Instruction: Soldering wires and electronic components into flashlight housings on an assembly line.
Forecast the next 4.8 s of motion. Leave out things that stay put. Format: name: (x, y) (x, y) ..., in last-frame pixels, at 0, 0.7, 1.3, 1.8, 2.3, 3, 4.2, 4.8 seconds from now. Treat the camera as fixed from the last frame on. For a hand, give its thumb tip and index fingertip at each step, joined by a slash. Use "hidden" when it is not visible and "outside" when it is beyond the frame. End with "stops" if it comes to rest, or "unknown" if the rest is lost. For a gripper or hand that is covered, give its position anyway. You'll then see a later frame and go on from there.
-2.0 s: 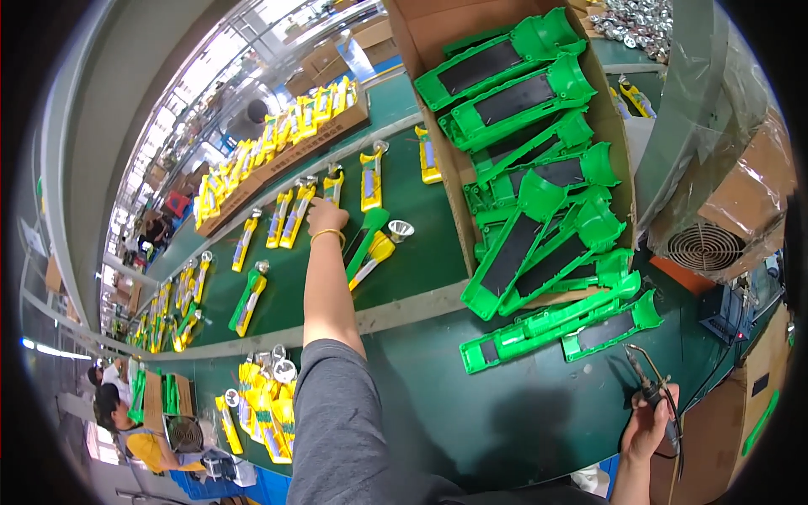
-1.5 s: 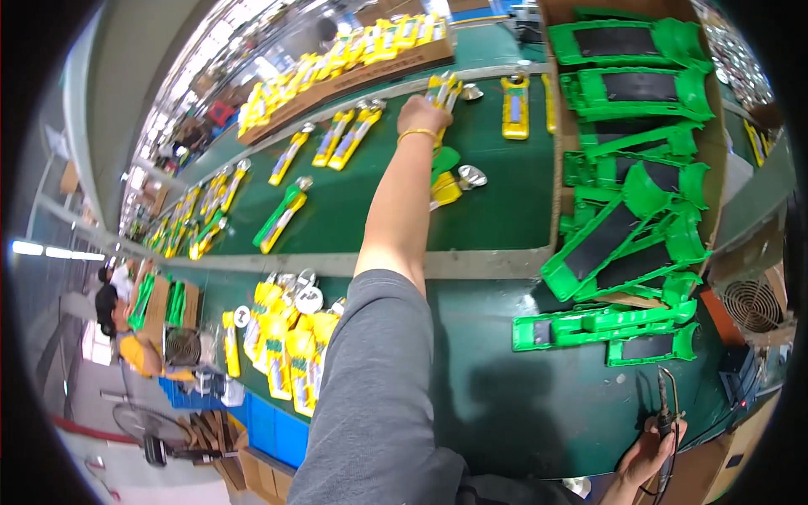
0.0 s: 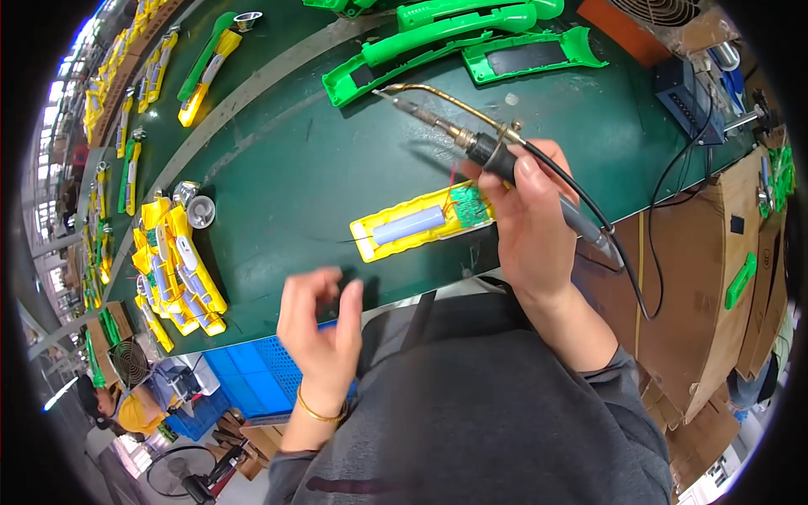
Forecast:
soldering iron with solder feed tube: (492, 155) (481, 147) (544, 264) (540, 259) (553, 251) (483, 155) (549, 243) (522, 166)
yellow flashlight housing with battery: (429, 218) (440, 198) (449, 201) (449, 202) (448, 201) (457, 202) (457, 196) (465, 197)
left hand: (354, 288)/(335, 273) (447, 224)/(451, 218) (439, 217)/(437, 211) (438, 213)/(433, 211) (436, 213)/(431, 211) (444, 216)/(440, 210) (440, 211)/(435, 209) (450, 215)/(446, 210)
right hand: (527, 164)/(508, 153) (518, 158)/(505, 146) (545, 281)/(565, 261) (545, 278)/(564, 257) (563, 267)/(577, 251) (512, 168)/(495, 152) (560, 260)/(575, 241) (559, 177)/(543, 160)

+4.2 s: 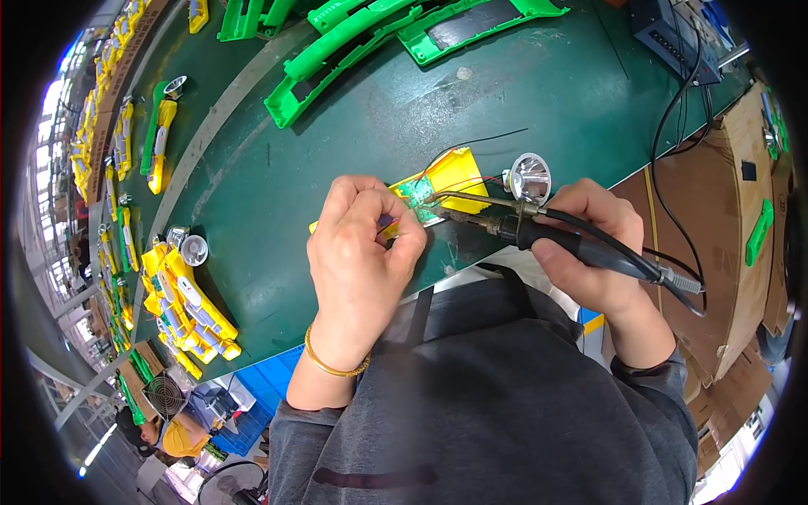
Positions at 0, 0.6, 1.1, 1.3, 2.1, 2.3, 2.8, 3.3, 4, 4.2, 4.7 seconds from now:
soldering iron with solder feed tube: (520, 231) (455, 158) (541, 204) (548, 224) (564, 202) (566, 205) (550, 215) (561, 214) (616, 176) (593, 179) (630, 159)
yellow flashlight housing with battery: (407, 199) (413, 199) (411, 199) (408, 201) (418, 196) (422, 193) (423, 189) (424, 185) (429, 190) (429, 186) (441, 184)
left hand: (399, 215)/(392, 214) (409, 218)/(402, 214) (407, 214)/(402, 212) (405, 220)/(401, 205) (410, 220)/(410, 212) (414, 215)/(412, 210) (414, 215)/(410, 204) (419, 210)/(413, 208) (408, 202)/(402, 184) (416, 206)/(415, 195) (430, 138)/(423, 122)
right hand: (536, 249)/(551, 224) (501, 162)/(484, 143) (558, 217)/(568, 199) (556, 235)/(568, 218) (581, 218)/(590, 198) (587, 219)/(589, 197) (566, 230)/(578, 208) (580, 228)/(591, 202) (639, 184)/(634, 169) (615, 183)/(612, 170) (645, 170)/(637, 160)

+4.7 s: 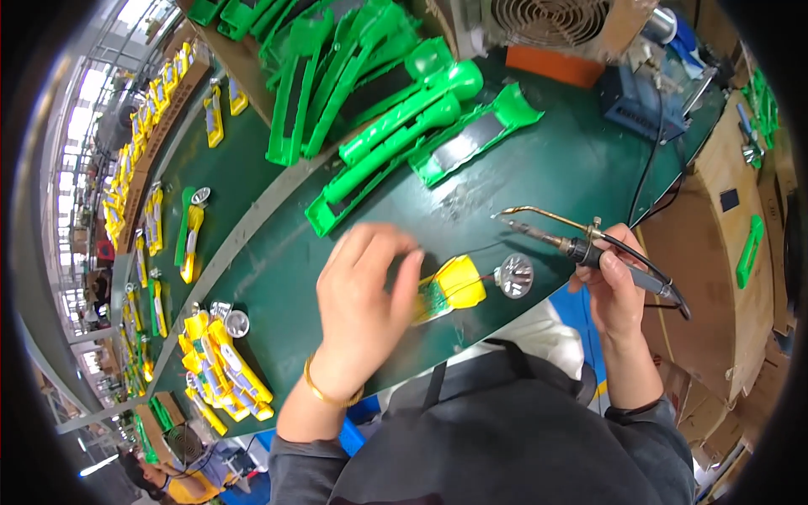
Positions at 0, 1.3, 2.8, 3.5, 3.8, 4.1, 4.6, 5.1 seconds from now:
soldering iron with solder feed tube: (585, 252) (578, 172) (510, 226) (497, 232) (498, 241) (501, 244) (506, 245) (515, 240)
yellow flashlight housing with battery: (427, 299) (407, 299) (452, 323) stops
green flashlight cover with solar panel: (472, 139) (472, 139) (442, 263) (449, 259) (489, 238) stops
left hand: (418, 264)/(411, 253) (489, 305)/(504, 294) (383, 296)/(383, 287) (405, 291)/(408, 287) (401, 291)/(401, 289) (411, 286)/(409, 285) (420, 275)/(416, 280) (426, 271)/(422, 278)
right hand: (597, 260)/(592, 251) (605, 176)/(583, 168) (533, 216)/(524, 214) (509, 232)/(512, 220) (508, 241)/(514, 230) (516, 247)/(519, 233) (519, 249)/(526, 235) (528, 244)/(533, 231)

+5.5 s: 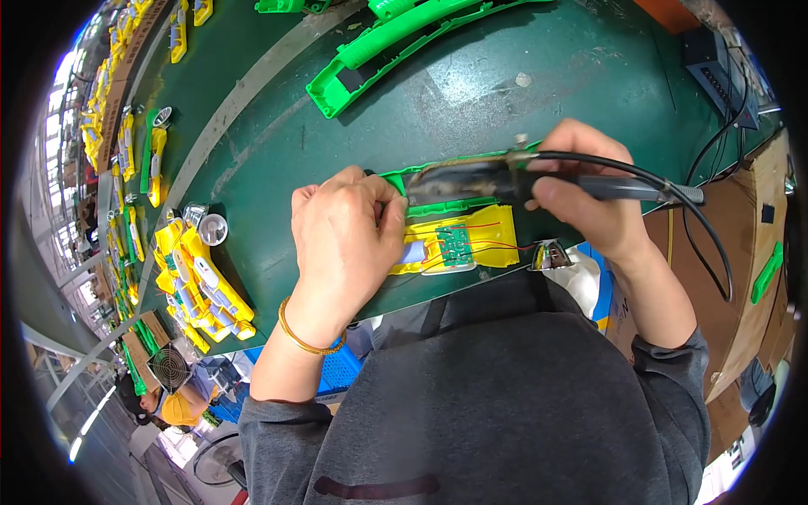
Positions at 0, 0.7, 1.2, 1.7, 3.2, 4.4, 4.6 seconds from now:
soldering iron with solder feed tube: (520, 184) (535, 200) (518, 197) (565, 179) (612, 143) (651, 156) (648, 156)
green flashlight cover with solar panel: (452, 184) (452, 184) (452, 184) (452, 184) (525, 154) (585, 141) (585, 141)
left hand: (393, 204)/(387, 210) (404, 200)/(397, 203) (411, 197)/(404, 200) (417, 194)/(409, 198) (521, 208)/(522, 202) (542, 163)/(534, 168) (546, 162)/(538, 167)
right hand: (531, 191)/(537, 177) (551, 210)/(563, 192) (532, 211)/(545, 190) (577, 192)/(586, 176) (642, 152)/(619, 134) (668, 175)/(670, 156) (664, 171)/(667, 153)

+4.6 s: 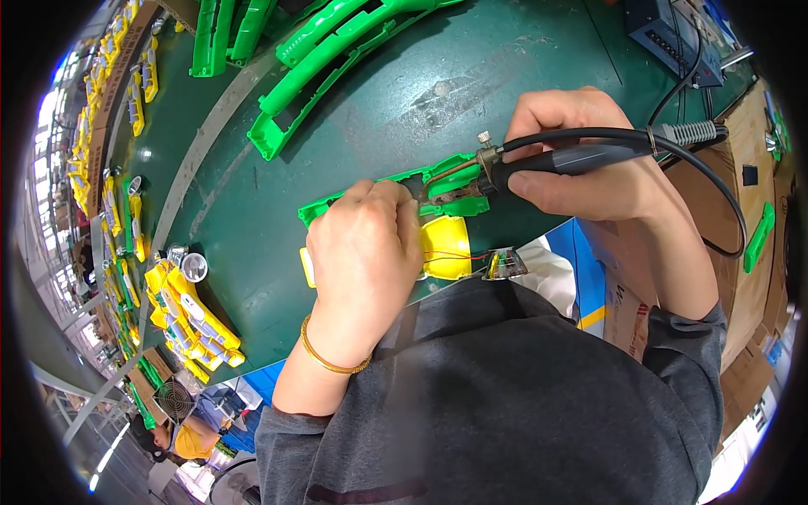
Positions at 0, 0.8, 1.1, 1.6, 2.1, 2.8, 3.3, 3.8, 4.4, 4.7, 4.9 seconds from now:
soldering iron with solder feed tube: (497, 178) (539, 158) (588, 95) (549, 88) (561, 88) (547, 87) (539, 88) (499, 127) (485, 167) (479, 169) (474, 166)
green flashlight cover with solar panel: (407, 188) (407, 188) (407, 188) (407, 188) (407, 188) (426, 166) (430, 155) (429, 159) (436, 151) stops
left hand: (404, 203)/(397, 210) (417, 193)/(410, 201) (433, 184)/(425, 181) (438, 178)/(432, 180) (441, 172)/(432, 177) (341, 230)/(363, 210) (338, 209)/(326, 196) (361, 198)/(361, 184) (372, 186)/(369, 189) stops
right hand: (521, 189)/(526, 167) (567, 169)/(567, 141) (616, 90)/(593, 92) (583, 89)/(557, 87) (595, 86)/(572, 90) (582, 84)/(557, 89) (573, 85)/(548, 85) (522, 130)/(520, 113) (508, 175)/(516, 154) (499, 176)/(506, 155) (494, 174)/(501, 153)

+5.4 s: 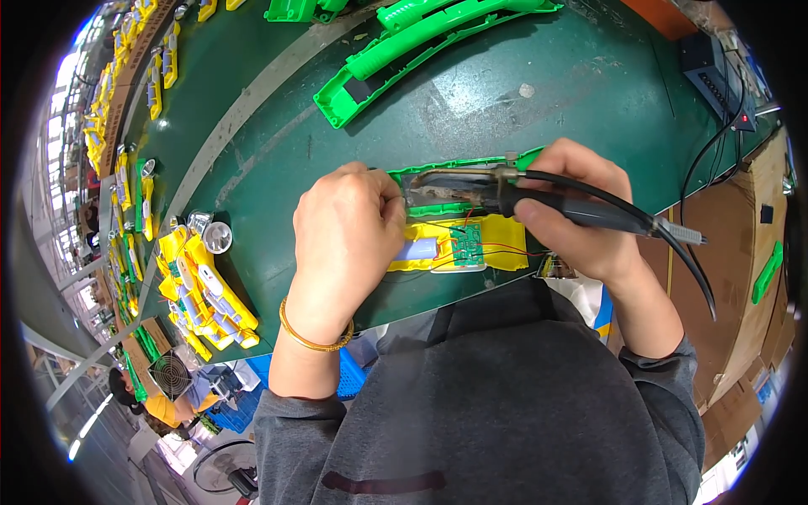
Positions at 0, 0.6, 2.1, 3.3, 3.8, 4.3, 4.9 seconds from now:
soldering iron with solder feed tube: (505, 196) (600, 162) (648, 131) (653, 141) (664, 150) (579, 221) (498, 153)
yellow flashlight housing with battery: (441, 246) (441, 246) (205, 63) (198, 101) stops
green flashlight cover with solar panel: (451, 184) (451, 184) (193, 63) (182, 106) stops
yellow flashlight housing with battery: hidden hidden outside (232, 35) (339, 230) (493, 248) (472, 209)
yellow flashlight housing with battery: hidden hidden outside (263, 34) (250, 184) stops
left hand: (389, 202)/(387, 204) (388, 196)/(385, 191) (215, 90)/(188, 79) (275, 75)/(250, 55) (330, 267)/(313, 239) (409, 256)/(391, 214) (486, 231)/(498, 222)
right hand: (526, 209)/(536, 192) (624, 169)/(611, 157) (670, 148)/(661, 143) (670, 154)/(661, 146) (681, 164)/(668, 146) (615, 239)/(598, 207) (527, 162)/(512, 151)

